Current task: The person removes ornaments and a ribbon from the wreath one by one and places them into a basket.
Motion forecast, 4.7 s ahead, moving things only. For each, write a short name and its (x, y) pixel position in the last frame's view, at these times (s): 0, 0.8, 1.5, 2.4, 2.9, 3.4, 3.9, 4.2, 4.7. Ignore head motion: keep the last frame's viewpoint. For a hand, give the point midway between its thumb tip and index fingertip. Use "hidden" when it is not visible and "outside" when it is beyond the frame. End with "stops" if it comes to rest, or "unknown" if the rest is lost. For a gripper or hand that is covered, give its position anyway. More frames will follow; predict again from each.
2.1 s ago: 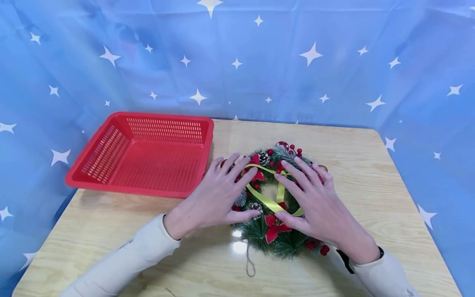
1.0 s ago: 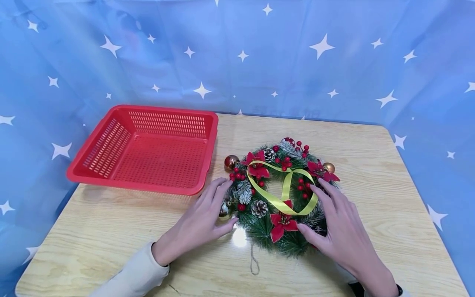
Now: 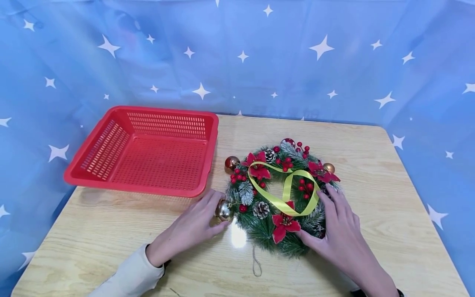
red plastic basket: (148, 152) (148, 152) (148, 152) (148, 152) (153, 146) (159, 139) (158, 137) stops
large silver bauble: (225, 210) (226, 206) (218, 183) (195, 144) (197, 147) (188, 150) (179, 145) (184, 148) (181, 152)
left hand: (232, 213) (234, 210) (227, 187) (201, 145) (204, 148) (195, 151) (186, 149) (189, 154) (188, 159)

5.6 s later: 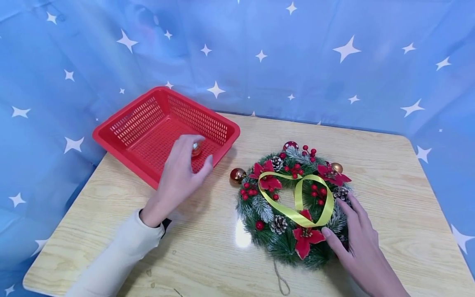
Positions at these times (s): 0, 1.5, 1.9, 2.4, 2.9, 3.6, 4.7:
shiny bronze bauble: (237, 177) (235, 189) (235, 196) (234, 194) (234, 192) (228, 174) (210, 137)
red polka-dot bauble: (290, 148) (282, 151) (279, 153) stops
small gold bauble: (336, 168) (329, 165) (325, 164) stops
left hand: (214, 149) (247, 184) (245, 190) (245, 195) (243, 196) (236, 175) (217, 137)

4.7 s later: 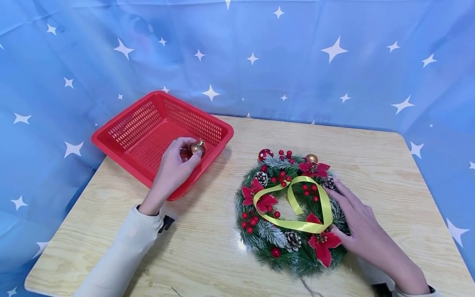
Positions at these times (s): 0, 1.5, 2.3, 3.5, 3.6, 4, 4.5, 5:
Christmas wreath with yellow ribbon: (292, 214) (291, 215) (293, 218) (292, 219) (292, 222) (291, 225) (291, 228) (293, 230)
shiny bronze bauble: (197, 149) (191, 163) (196, 163) stops
red polka-dot bauble: (266, 156) (266, 156) (263, 159) (262, 160) (259, 163) (254, 168) (249, 175) (245, 180)
small gold bauble: (312, 160) (312, 160) (309, 160) (308, 160) (305, 160) (299, 161) (292, 161) (287, 163)
left hand: (204, 149) (196, 165) (202, 153) (234, 169) (235, 169) (236, 172) (238, 175) (239, 176)

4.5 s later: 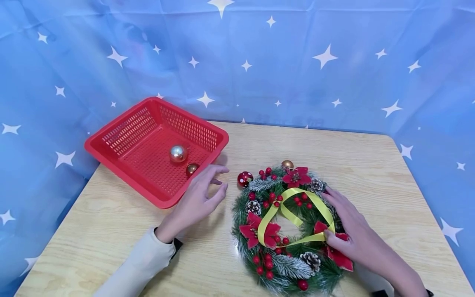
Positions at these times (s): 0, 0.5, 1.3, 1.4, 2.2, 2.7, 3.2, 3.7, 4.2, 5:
red polka-dot bauble: (245, 180) (242, 185) (237, 193) (236, 195) (234, 201) (233, 201) (233, 199) (235, 198) (235, 196) (223, 175)
small gold bauble: (287, 166) (281, 167) (274, 170) (274, 170) (271, 173) (270, 172) (270, 173) (259, 173) stops
left hand: (234, 180) (235, 181) (237, 185) (238, 185) (242, 200) (242, 203) (240, 201) (242, 201) (242, 198) (231, 176)
right hand: (328, 212) (328, 213) (326, 210) (326, 210) (325, 212) (342, 209) (336, 219) (333, 216) (331, 213) (326, 207)

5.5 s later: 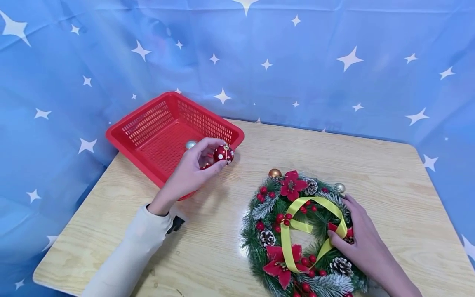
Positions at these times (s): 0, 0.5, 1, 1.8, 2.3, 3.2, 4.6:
red polka-dot bauble: (223, 155) (209, 147) (203, 149) (193, 157) (195, 161) hidden (198, 157)
small gold bauble: (275, 175) (275, 175) (275, 175) (275, 175) (275, 175) (270, 177) (265, 185)
left hand: (231, 155) (217, 146) (211, 149) (201, 159) (200, 163) (232, 158) (259, 186)
right hand: (340, 213) (340, 213) (340, 213) (340, 214) (340, 213) (339, 212) (355, 227)

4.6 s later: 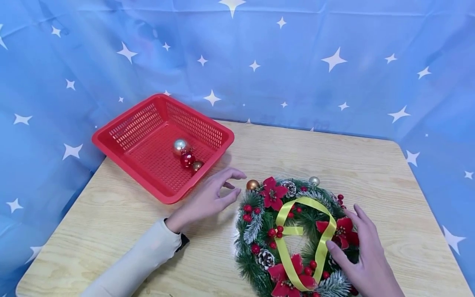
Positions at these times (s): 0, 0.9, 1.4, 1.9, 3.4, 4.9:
small gold bauble: (252, 186) (247, 190) (242, 194) (240, 197) (224, 185) (178, 159)
left hand: (249, 186) (251, 189) (249, 197) (247, 200) (230, 187) (185, 161)
right hand: (342, 223) (330, 223) (327, 221) (326, 219) (322, 212) (322, 212)

